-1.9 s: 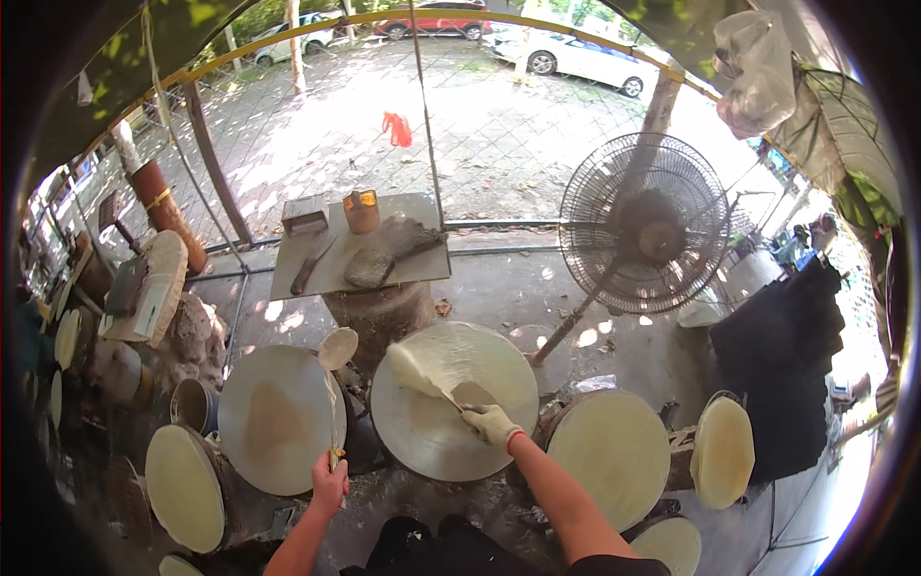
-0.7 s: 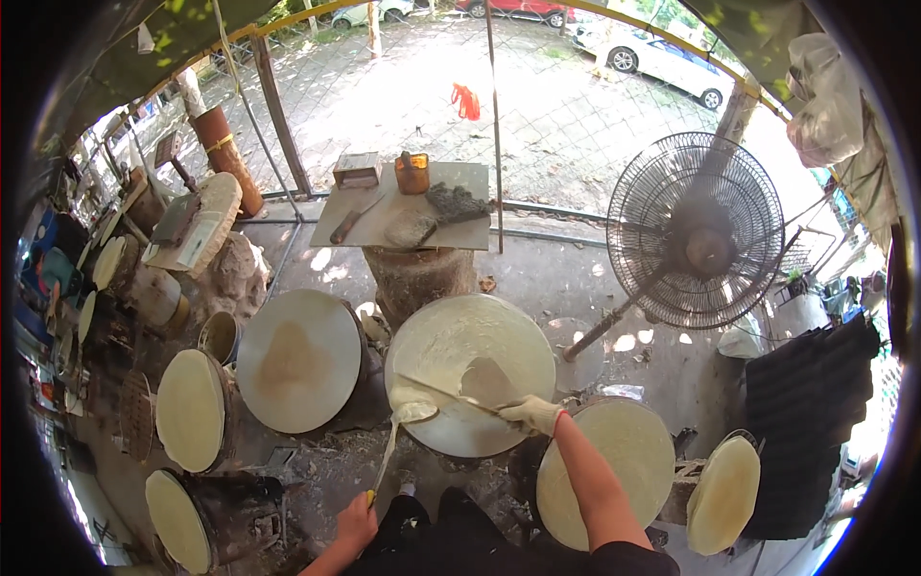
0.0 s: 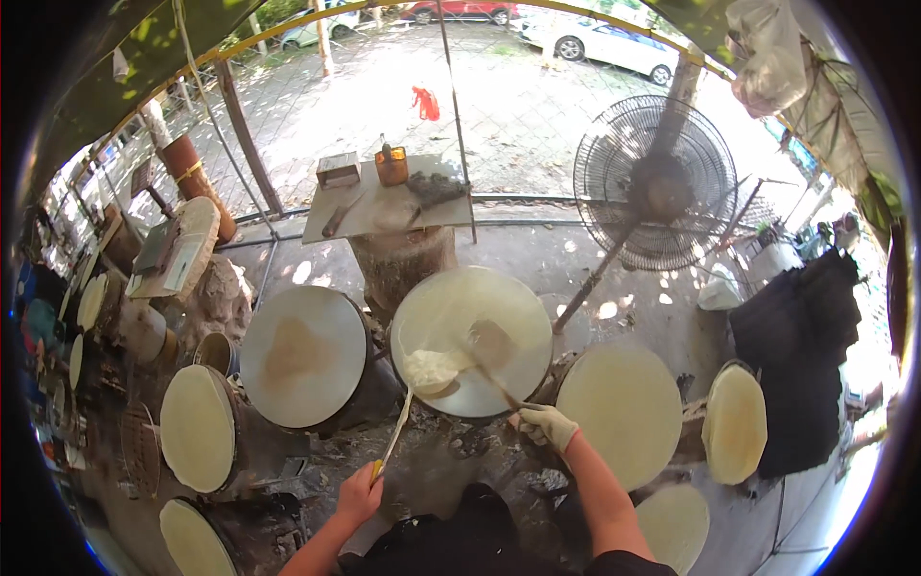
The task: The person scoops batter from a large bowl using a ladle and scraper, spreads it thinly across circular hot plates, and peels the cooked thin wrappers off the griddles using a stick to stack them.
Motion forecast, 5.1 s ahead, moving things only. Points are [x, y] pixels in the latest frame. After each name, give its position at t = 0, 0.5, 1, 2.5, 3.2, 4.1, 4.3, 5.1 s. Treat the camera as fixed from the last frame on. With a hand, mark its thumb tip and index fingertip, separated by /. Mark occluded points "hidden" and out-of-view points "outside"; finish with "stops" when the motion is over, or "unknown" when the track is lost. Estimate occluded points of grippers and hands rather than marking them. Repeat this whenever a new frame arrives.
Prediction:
long-handled metal ladle: [404, 415] [277, 398] [261, 435] [369, 453] [414, 458] [437, 405] [422, 420] [321, 344]
long flat wooden scraper: [504, 393] [427, 421] [430, 425] [502, 391] [535, 372] [494, 410] [525, 411] [372, 367]
left hand: [382, 481]/[376, 465] [280, 469]/[283, 465] [274, 499]/[274, 491] [372, 512]/[377, 509] [412, 504]/[412, 505] [435, 447]/[434, 448] [411, 477]/[407, 483] [323, 385]/[317, 381]
right hand: [521, 412]/[516, 412] [412, 435]/[414, 433] [429, 441]/[434, 440] [515, 412]/[518, 399] [526, 386]/[527, 380] [503, 439]/[500, 429] [519, 427]/[518, 417] [377, 392]/[381, 378]

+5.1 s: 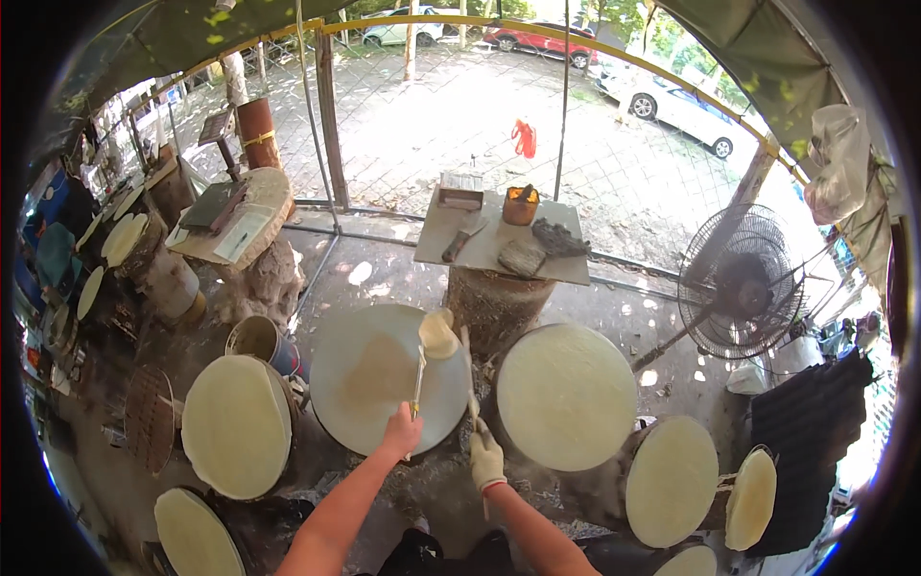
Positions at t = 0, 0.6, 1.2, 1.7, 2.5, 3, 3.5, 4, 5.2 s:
long-handled metal ladle: [420, 374] [361, 347] [331, 355] [304, 386] [245, 432] [250, 495] [265, 516] [249, 519] [264, 550]
long flat wooden scraper: [473, 409] [420, 398] [412, 382] [396, 369] [393, 345] [395, 367] [394, 407] [437, 423] [392, 487]
left hand: [415, 418]/[407, 412] [341, 391]/[341, 376] [299, 403]/[304, 378] [279, 439]/[281, 415] [289, 488]/[289, 485] [300, 534]/[301, 533] [318, 553]/[319, 552] [287, 569]/[286, 560] outside
right hand: [475, 435]/[479, 421] [423, 409]/[431, 401] [414, 394]/[422, 387] [409, 384]/[409, 379] [408, 367]/[408, 368] [408, 359]/[415, 369] [425, 398]/[429, 404] [444, 458]/[442, 460] [417, 502]/[418, 498]

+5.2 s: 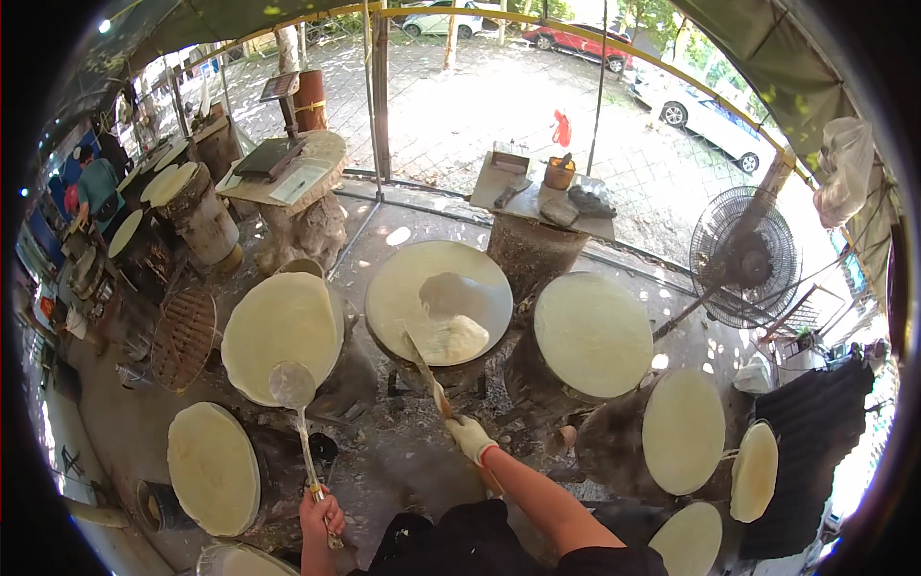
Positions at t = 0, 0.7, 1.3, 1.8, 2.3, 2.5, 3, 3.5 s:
long-handled metal ladle: [305, 441] [395, 400] [357, 399] [359, 389] [372, 387] [382, 387] [405, 409] [416, 356]
long flat wooden scraper: [439, 399] [489, 396] [511, 339] [484, 368] [491, 337] [506, 310] [482, 336] [515, 333]
left hand: [333, 493]/[331, 488] [419, 465]/[417, 456] [381, 461]/[381, 454] [369, 451]/[371, 443] [386, 441]/[386, 436] [396, 442]/[396, 437] [415, 451]/[419, 449] [437, 391]/[432, 396]
right hand: [461, 414]/[460, 413] [512, 409]/[511, 408] [506, 340]/[507, 337] [505, 390]/[502, 386] [497, 337]/[496, 334] [504, 320]/[504, 319] [502, 338]/[499, 339] [519, 346]/[511, 348]

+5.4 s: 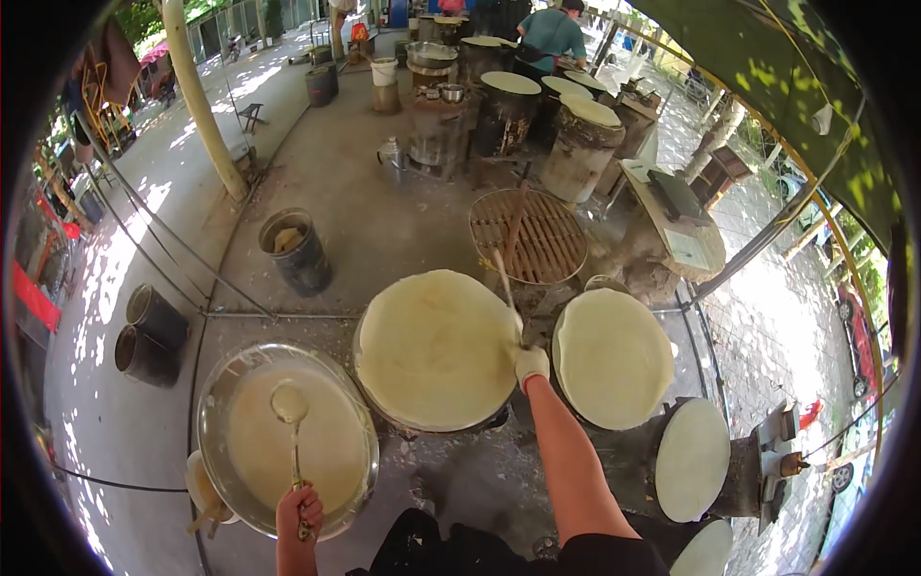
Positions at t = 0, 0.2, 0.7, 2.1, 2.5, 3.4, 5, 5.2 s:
long-handled metal ladle: [295, 449] [273, 448] [338, 434] [303, 433] [305, 433] [322, 574] outside outside
long flat wooden scraper: [514, 317] [503, 293] [674, 353] [532, 135] [511, 253] outside outside outside
thin round pale wrapper: [436, 350] [427, 345] [603, 331] [566, 212] [524, 223] [520, 234] stops
thin round pale wrapper: [613, 359] [613, 359] hidden [566, 216] [523, 227] [520, 234] stops
left hand: [305, 487]/[305, 487] [283, 478]/[285, 476] [341, 463]/[347, 469] [317, 460]/[319, 457] [321, 460]/[323, 457] outside outside outside
right hand: [511, 347]/[520, 350] [497, 331]/[504, 329] [652, 362]/[649, 363] [583, 173]/[588, 171] [531, 258]/[534, 257] outside [453, 433]/[466, 432] [459, 423]/[471, 421]

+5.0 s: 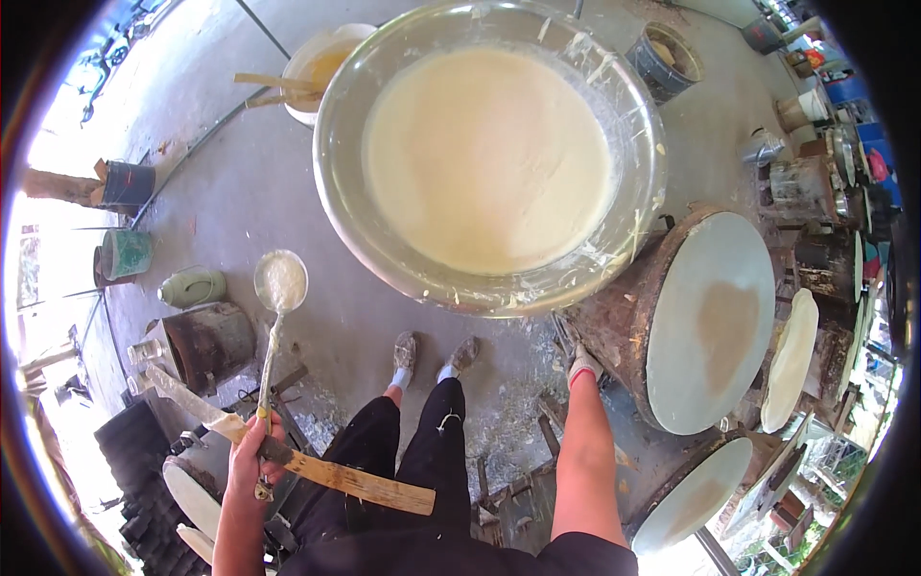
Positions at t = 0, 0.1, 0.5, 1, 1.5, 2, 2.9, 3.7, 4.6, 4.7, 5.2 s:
long-handled metal ladle: [272, 353] [266, 355] [260, 371] [412, 283] [473, 166] [516, 161] [731, 458] [686, 543] [737, 472] [741, 458] [736, 453]
long flat wooden scraper: [288, 456] [286, 460] [284, 468] [396, 381] [591, 230] [545, 232] [673, 430] [620, 558] [664, 521] [681, 511] [656, 538]
left hand: [246, 430]/[262, 432] [253, 423]/[269, 426] [259, 439]/[274, 440] [388, 359]/[389, 376] [447, 218]/[441, 220] [498, 191]/[483, 190] [681, 479]/[663, 479] [662, 540]/[664, 533] [725, 452]/[734, 448] [729, 431]/[741, 433] [735, 399]/[747, 418]
right hand: [549, 336]/[550, 345] [562, 337]/[565, 347] [517, 352]/[515, 362] [403, 432]/[415, 372] [591, 266]/[593, 276] [545, 236]/[532, 241] [637, 481]/[649, 455] [618, 559]/[618, 554] [658, 527]/[657, 524] [669, 520]/[668, 514] [662, 528]/[659, 523]

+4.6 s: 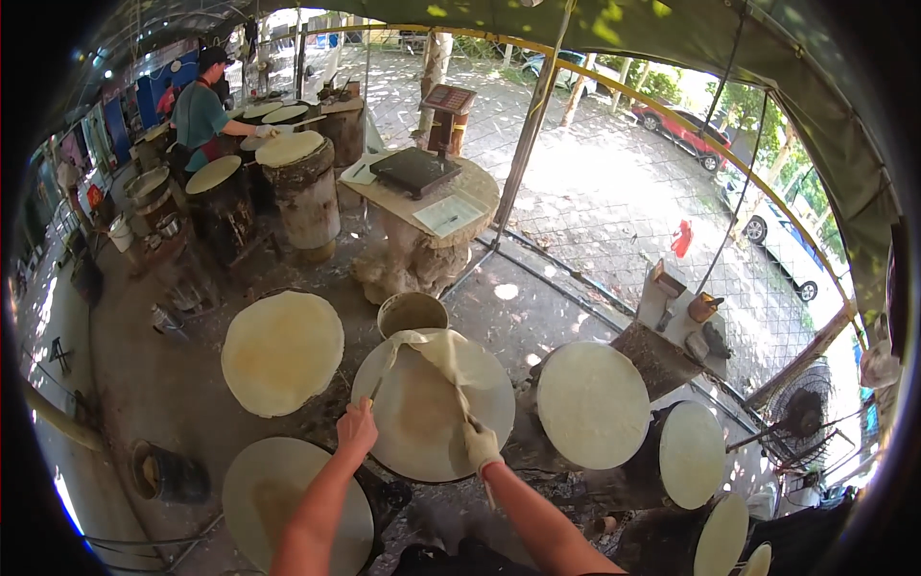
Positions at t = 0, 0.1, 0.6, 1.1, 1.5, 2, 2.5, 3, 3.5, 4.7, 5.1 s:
long-handled metal ladle: [386, 369] [372, 374] [367, 395] [355, 435] [324, 454] [361, 473] [420, 503] [419, 506] [330, 526] outside [437, 571]
long flat wooden scraper: [468, 413] [450, 403] [491, 402] [425, 404] [432, 414] [465, 419] [461, 381] [466, 445] [412, 492] [487, 465] [486, 483]
left hand: [370, 418]/[365, 402] [352, 427]/[349, 403] [324, 451]/[331, 423] [330, 494]/[335, 468] [354, 521]/[345, 512] [396, 524]/[387, 524] [449, 562]/[432, 556] [435, 565]/[420, 555] outside outside outside
right hand: [474, 422]/[476, 413] [462, 419]/[460, 412] [475, 413]/[475, 407] [452, 412]/[448, 408] [455, 414]/[451, 418] [473, 407]/[477, 416] [475, 398]/[471, 401] [499, 439]/[497, 444] [416, 514]/[412, 506] [505, 487]/[503, 484] [515, 490]/[513, 485]

